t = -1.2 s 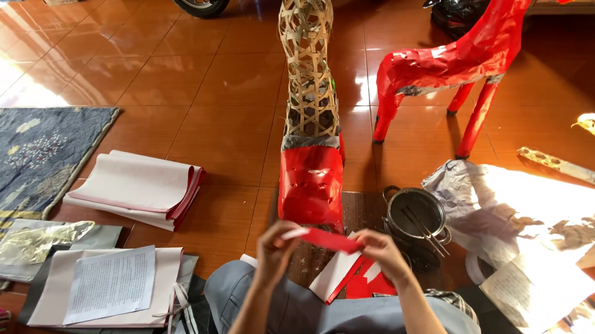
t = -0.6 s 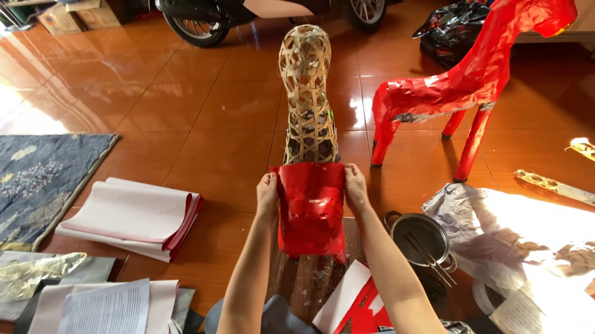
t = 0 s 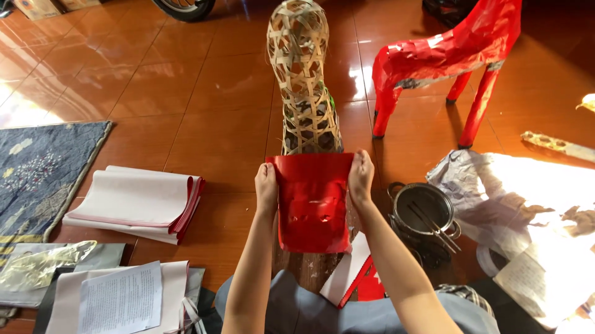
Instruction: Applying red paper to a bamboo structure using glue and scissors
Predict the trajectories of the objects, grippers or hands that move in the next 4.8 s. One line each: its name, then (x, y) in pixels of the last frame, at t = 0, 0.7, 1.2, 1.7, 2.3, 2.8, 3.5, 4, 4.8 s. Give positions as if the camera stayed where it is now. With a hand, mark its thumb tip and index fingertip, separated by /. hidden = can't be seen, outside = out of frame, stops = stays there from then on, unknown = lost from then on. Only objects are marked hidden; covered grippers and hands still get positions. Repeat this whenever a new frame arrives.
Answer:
red paper sheet: (312, 188) (310, 186) (309, 179) (309, 180) (309, 173) (326, 180) (298, 172) (302, 174) (311, 181)
woven bamboo horse frame: (310, 137) (310, 139) (308, 131) (309, 133) (309, 127) (313, 128) (302, 127) (307, 127) (310, 135)
thin glue brush: (434, 229) (434, 229) (434, 229) (434, 229) (424, 213) (413, 228) (357, 196) (363, 204) (405, 225)
left hand: (268, 164)/(276, 170) (283, 163)/(286, 168) (264, 170)/(267, 162) (276, 163)/(282, 157) (239, 182)/(236, 176) (335, 174)/(338, 164) (346, 171)/(344, 153) (348, 172)/(344, 153) (384, 238)/(377, 231)
right hand: (360, 148)/(353, 164) (341, 148)/(330, 163) (350, 160)/(349, 155) (341, 168)/(336, 154) (407, 220)/(412, 220) (415, 245)/(415, 238) (354, 213)/(350, 202) (368, 231)/(361, 220) (425, 231)/(412, 226)

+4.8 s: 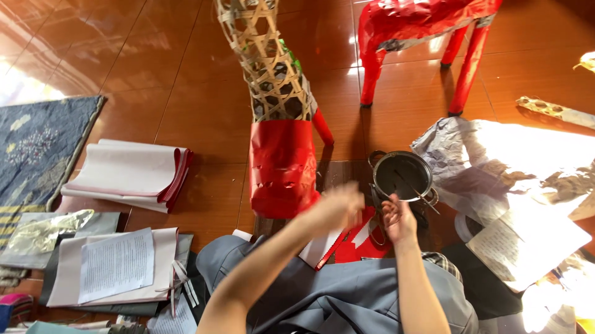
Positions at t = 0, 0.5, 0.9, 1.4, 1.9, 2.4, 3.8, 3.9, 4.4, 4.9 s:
red paper sheet: (282, 148) (272, 148) (264, 142) (259, 138) (267, 132) stops
woven bamboo horse frame: (280, 100) (276, 105) (269, 99) (261, 97) (264, 92) stops
thin glue brush: (383, 194) (399, 197) (399, 197) (399, 197) (392, 186) (389, 185) (347, 191) (346, 189) (360, 196) (341, 208)
white-backed paper strip: (319, 247) (319, 247) (319, 247) (319, 247) (319, 247) (319, 247) (326, 223) (327, 221) (340, 199) (335, 216)
left hand: (353, 205)/(347, 198) (275, 217)/(265, 206) (276, 205)/(266, 197) (270, 211)/(261, 210) (301, 231)/(293, 225) (304, 242)/(298, 238) (322, 227)/(323, 220) (324, 224)/(325, 215) (337, 213)/(336, 194) (327, 231)/(327, 223)
right hand: (403, 200)/(391, 195) (307, 226)/(316, 198) (303, 205)/(303, 193) (304, 214)/(316, 196) (386, 201)/(389, 196) (393, 202)/(391, 199) (357, 218)/(355, 207) (357, 218)/(355, 207) (369, 223)/(366, 213) (353, 226)/(346, 215)

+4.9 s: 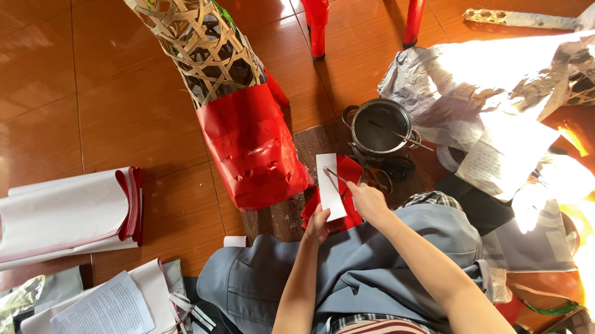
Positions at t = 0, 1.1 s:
left hand: (330, 207)/(326, 197) (326, 196)/(329, 200)
right hand: (359, 194)/(348, 185) (381, 248)/(372, 239)

